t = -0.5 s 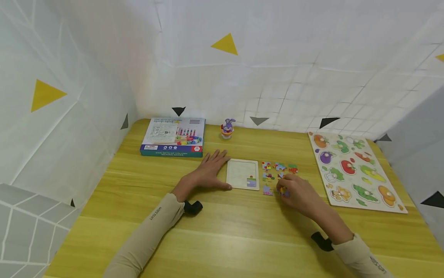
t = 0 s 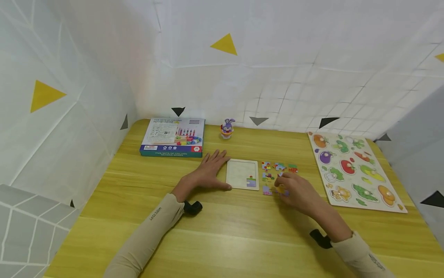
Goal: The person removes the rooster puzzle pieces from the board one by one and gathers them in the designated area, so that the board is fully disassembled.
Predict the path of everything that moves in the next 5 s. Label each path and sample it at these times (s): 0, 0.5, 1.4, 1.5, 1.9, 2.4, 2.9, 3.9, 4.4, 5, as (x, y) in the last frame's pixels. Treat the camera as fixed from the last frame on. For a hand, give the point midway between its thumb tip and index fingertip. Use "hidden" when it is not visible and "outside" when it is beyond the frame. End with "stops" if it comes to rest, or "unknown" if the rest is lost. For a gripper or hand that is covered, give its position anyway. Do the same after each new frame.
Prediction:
purple, blue and green jigsaw piece: (251, 182) (251, 182) (251, 183) (251, 183) (251, 183) (251, 183) (251, 183) (251, 183) (255, 183) (269, 187)
right hand: (282, 192) (270, 188) (256, 185) (254, 184) (252, 184) (251, 184) (251, 185) (252, 185) (256, 186) (269, 189)

